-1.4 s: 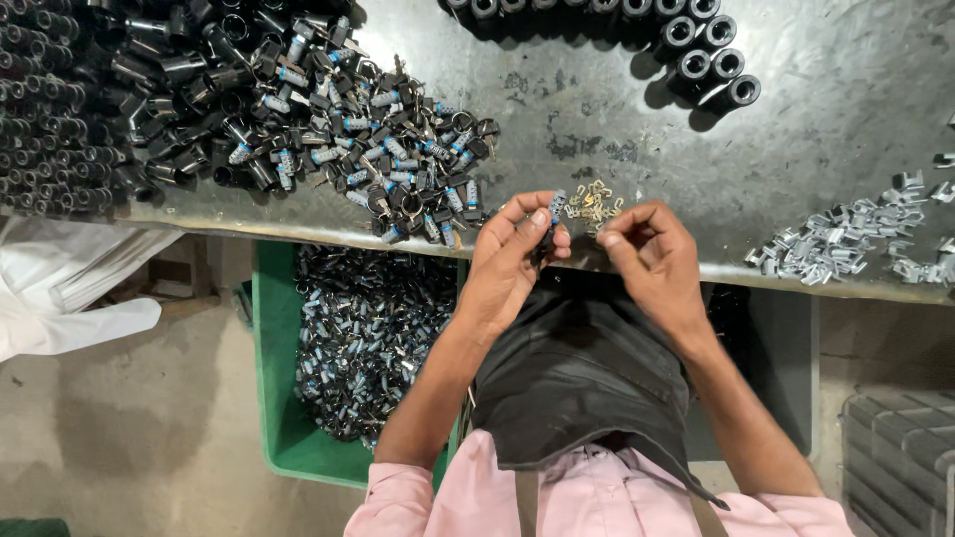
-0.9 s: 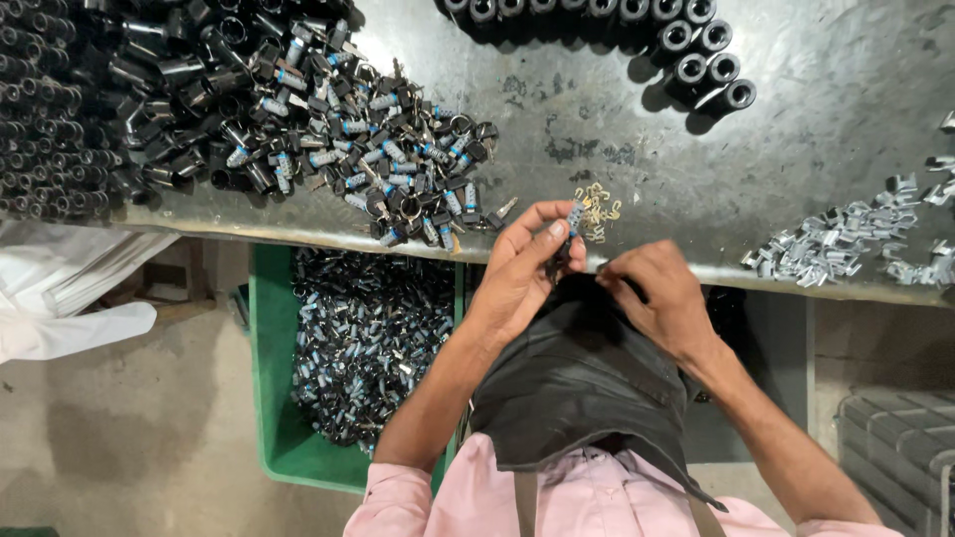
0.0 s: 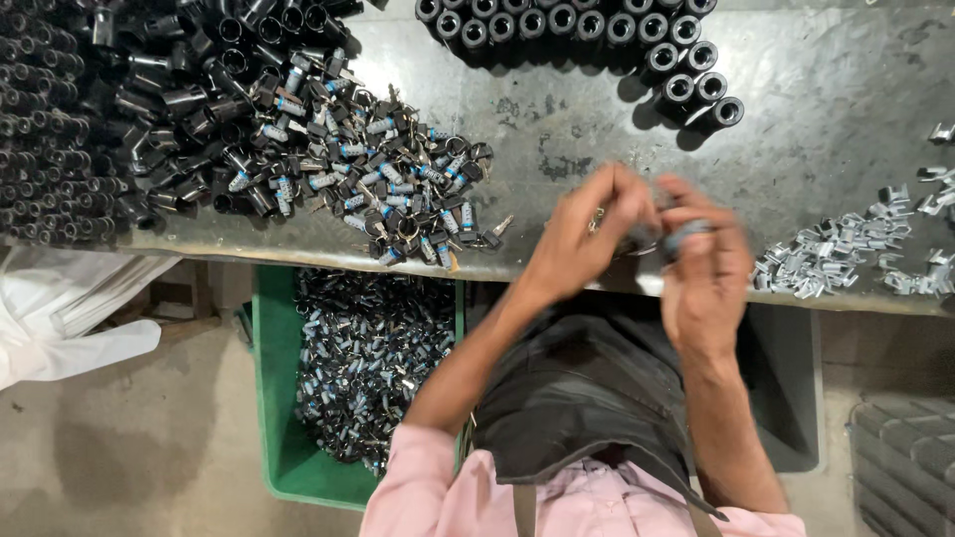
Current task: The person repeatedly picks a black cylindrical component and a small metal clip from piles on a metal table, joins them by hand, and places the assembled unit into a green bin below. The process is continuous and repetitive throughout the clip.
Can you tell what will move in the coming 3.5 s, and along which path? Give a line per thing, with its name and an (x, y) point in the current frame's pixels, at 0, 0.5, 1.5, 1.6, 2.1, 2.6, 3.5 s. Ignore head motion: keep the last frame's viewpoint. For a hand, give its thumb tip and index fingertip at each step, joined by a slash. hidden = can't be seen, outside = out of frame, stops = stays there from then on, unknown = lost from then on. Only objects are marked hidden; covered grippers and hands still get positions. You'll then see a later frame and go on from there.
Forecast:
silver and blue lock cylinder with key: (680, 239) (663, 207) hidden hidden hidden hidden hidden
black cylindrical housing: (676, 92) (632, 195) hidden hidden hidden hidden hidden
silver and blue lock cylinder with key: hidden hidden hidden hidden (508, 203) (567, 234) (732, 213)
small brass clip: hidden hidden hidden hidden (585, 269) (583, 231) hidden
left hand: (643, 198)/(637, 194) (631, 211)/(641, 175) (468, 185)/(469, 187) (449, 167)/(448, 162) (508, 198)/(515, 163) (559, 226)/(571, 212) (662, 92)/(659, 66)
right hand: (697, 237)/(677, 218) (676, 211)/(672, 177) (675, 337)/(663, 294) (604, 318)/(595, 278) (588, 270)/(593, 260) (592, 236)/(605, 232) (743, 214)/(725, 201)

